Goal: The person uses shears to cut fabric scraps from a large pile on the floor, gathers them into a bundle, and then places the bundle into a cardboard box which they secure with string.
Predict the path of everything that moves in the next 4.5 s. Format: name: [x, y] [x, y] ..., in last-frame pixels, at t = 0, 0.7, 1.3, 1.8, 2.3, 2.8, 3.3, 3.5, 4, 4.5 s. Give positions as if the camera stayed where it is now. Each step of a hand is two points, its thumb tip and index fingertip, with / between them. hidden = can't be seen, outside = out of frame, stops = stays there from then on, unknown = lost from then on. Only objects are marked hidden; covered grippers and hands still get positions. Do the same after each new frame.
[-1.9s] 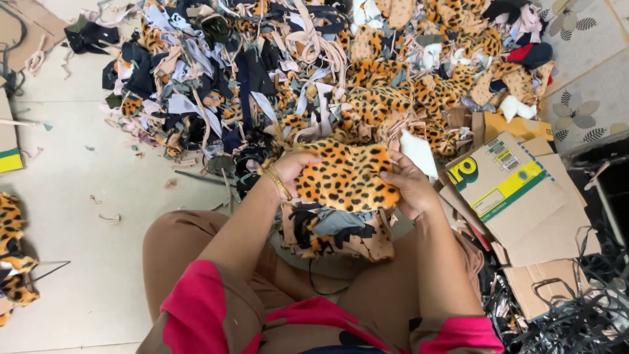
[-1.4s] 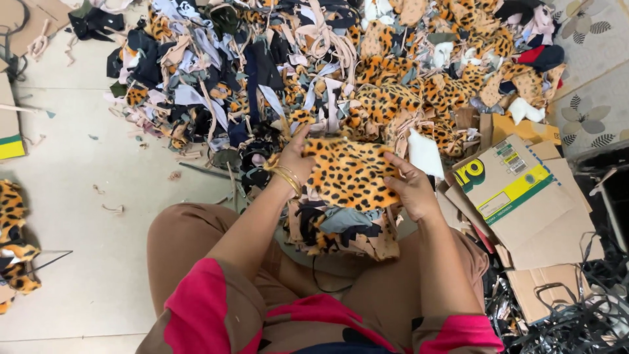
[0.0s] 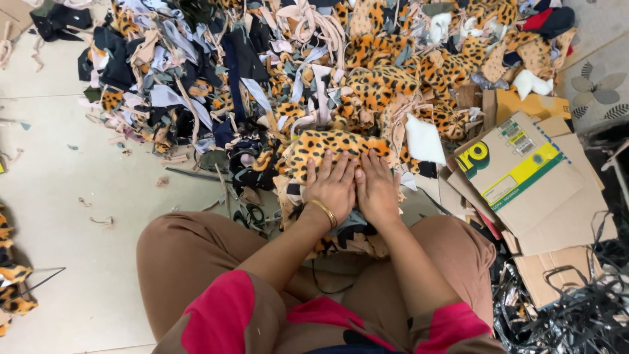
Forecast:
leopard-print fabric strip: [381, 87] [380, 79] [344, 173] [355, 185] [355, 206] [357, 227] [349, 221] [350, 221] [350, 220] [343, 221]
left hand: [351, 185]/[352, 161] [352, 185]/[351, 161] [368, 178]/[356, 145] [311, 148]/[313, 140] [307, 181]/[306, 166] [310, 198]/[325, 181] [311, 183]/[329, 168] [307, 179]/[324, 162] [296, 173]/[303, 151] [332, 191]/[322, 179]
right hand: [356, 171]/[364, 153] [379, 103]/[383, 88] [379, 167]/[376, 154] [373, 191]/[372, 161] [381, 199]/[379, 174] [381, 222]/[371, 196] [372, 211]/[368, 189] [380, 209]/[375, 190] [381, 211]/[378, 196] [356, 213]/[353, 205]

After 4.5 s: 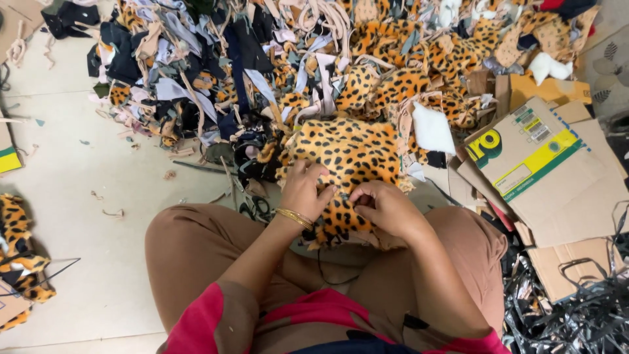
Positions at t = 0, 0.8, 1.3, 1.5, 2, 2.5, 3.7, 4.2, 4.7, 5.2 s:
leopard-print fabric strip: [342, 214] [357, 213] stops
leopard-print fabric scrap: [401, 87] [401, 87] [400, 83] [382, 102] [311, 193] [299, 196] [300, 186] stops
small leopard-print fabric scrap: [358, 87] [358, 87] [358, 87] [358, 87] [358, 87] [358, 87] [358, 87] [358, 87] [356, 84] [386, 191]
left hand: [336, 185]/[325, 172] [371, 196]/[364, 155] [370, 196]/[361, 156] [371, 194]/[359, 154] [271, 156]/[329, 163] [280, 171]/[302, 166] [331, 185]/[329, 159] [335, 186]/[334, 160] stops
right hand: [360, 207]/[357, 199] [367, 119]/[393, 96] [372, 112]/[396, 92] [406, 112]/[403, 111] [342, 209]/[341, 185] [314, 214]/[322, 208] [352, 174]/[354, 150] [351, 113]/[352, 104] [352, 90]/[358, 96] [399, 204]/[399, 196]

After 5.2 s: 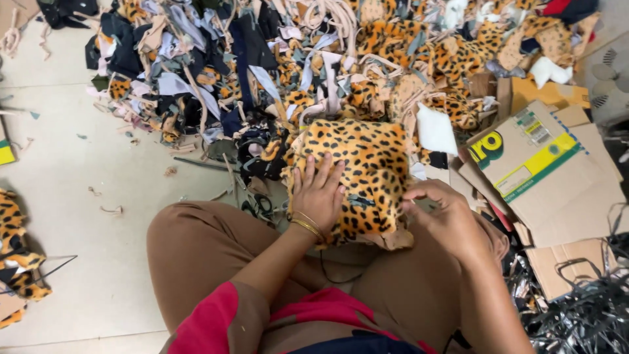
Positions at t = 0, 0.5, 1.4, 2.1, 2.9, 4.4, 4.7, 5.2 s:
small leopard-print fabric scrap: [391, 193] [376, 186] [359, 205] [352, 207] [352, 207] [352, 207] hidden hidden
cardboard sheet with yellow and green stripe: [533, 162] [533, 162] [533, 162] [533, 162] [533, 162] [511, 152] [402, 194] [353, 191]
left hand: [342, 188]/[342, 164] [353, 199]/[350, 169] [344, 201]/[344, 182] [356, 184]/[356, 159] [354, 181]/[355, 160] [443, 135]/[435, 111] [331, 207]/[325, 174] [305, 198]/[292, 180]
right hand: [404, 206]/[404, 199] [377, 187]/[391, 169] [376, 209]/[386, 209] [361, 180]/[364, 155] [358, 178]/[362, 155] [475, 205]/[458, 193] [492, 192]/[463, 173] [405, 173]/[425, 148]

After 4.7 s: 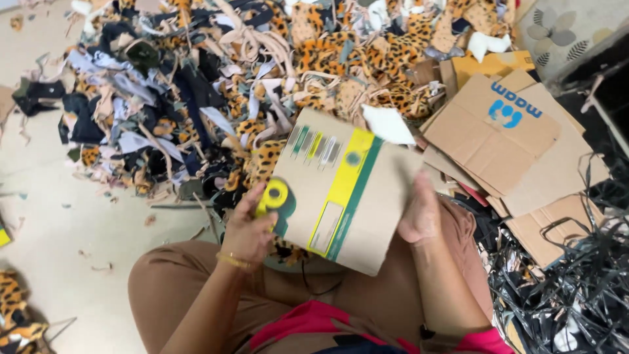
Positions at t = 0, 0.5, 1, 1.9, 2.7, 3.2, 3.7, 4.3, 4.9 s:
cardboard sheet with yellow and green stripe: [342, 191] [299, 198] stops
black tying strap: hidden hidden hidden hidden [306, 185] [284, 188] [285, 186] [296, 185] [294, 168]
clump of dark fabric scraps: hidden [217, 190] [217, 190] [217, 190] [217, 190] [217, 190] [204, 157] [196, 181] [196, 181]
left hand: [276, 217]/[267, 185] [256, 212]/[243, 197] [322, 194]/[321, 174] [320, 191]/[320, 171] [321, 195]/[301, 164] [269, 174]/[265, 169] [222, 189]/[221, 170] [234, 205]/[236, 204] [265, 168]/[279, 174]
right hand: [421, 173]/[397, 159] [347, 169]/[362, 141] [384, 189]/[377, 187] [378, 188]/[379, 187] [317, 196]/[310, 191] [287, 193]/[289, 190] [288, 191]/[292, 189] [288, 191]/[293, 190] [300, 177]/[302, 175]

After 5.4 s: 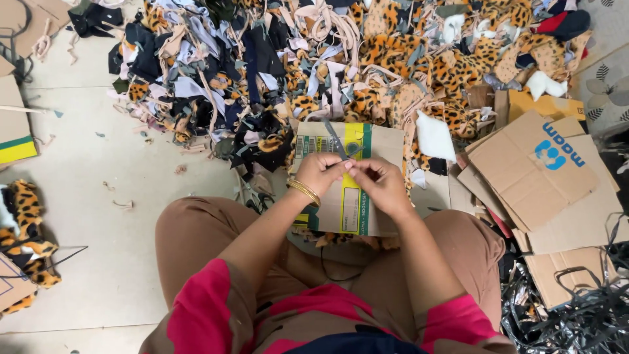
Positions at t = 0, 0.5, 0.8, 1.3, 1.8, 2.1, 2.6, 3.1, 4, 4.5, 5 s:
black tying strap: [347, 162] [351, 168] [348, 167] [348, 172] [343, 176] [349, 171] [363, 168] [361, 173] [354, 175] stops
left hand: [350, 164]/[353, 164] [349, 165]/[340, 167] [345, 170]/[336, 166] [345, 178]/[344, 176] [324, 192]/[316, 188] [337, 151]/[336, 160] [360, 170]/[354, 174] [365, 176]/[361, 178] [353, 183]/[351, 178] [348, 184]/[355, 179] [344, 183]/[351, 181]
right hand: [352, 173]/[351, 167] [361, 163]/[360, 166] [356, 175]/[353, 170] [351, 161]/[353, 168] [367, 163]/[371, 164] [366, 166]/[369, 166] [371, 164]/[377, 166] [363, 166]/[367, 168] [359, 176]/[353, 168] [357, 177]/[351, 174] [356, 175]/[350, 172]

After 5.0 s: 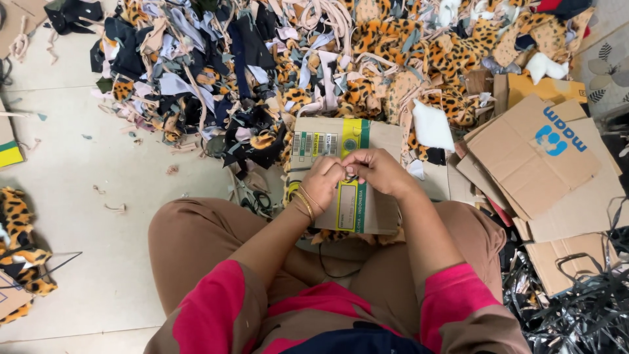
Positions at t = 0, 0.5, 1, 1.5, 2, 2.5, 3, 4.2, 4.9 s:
black tying strap: [325, 272] [325, 272] [325, 272] [325, 272] [323, 267] [334, 235] [346, 198] [336, 216] [334, 219]
bunch of pale pink and leopard scraps: hidden hidden hidden [317, 100] [317, 100] [317, 100] [317, 100] [317, 100] [312, 79]
left hand: [335, 178]/[342, 176] [336, 176]/[338, 175] [337, 180]/[339, 180] [335, 192]/[337, 189] [340, 183]/[342, 168] [340, 186]/[341, 168] [338, 188]/[345, 168] [344, 173]/[339, 172] [342, 178]/[338, 174]
right hand: [347, 169]/[341, 167] [347, 168]/[347, 165] [347, 167]/[349, 166] [350, 161]/[351, 158] [328, 266]/[336, 265] [359, 256]/[359, 255] [349, 227]/[352, 222] [351, 124]/[347, 132] [338, 102]/[335, 82]

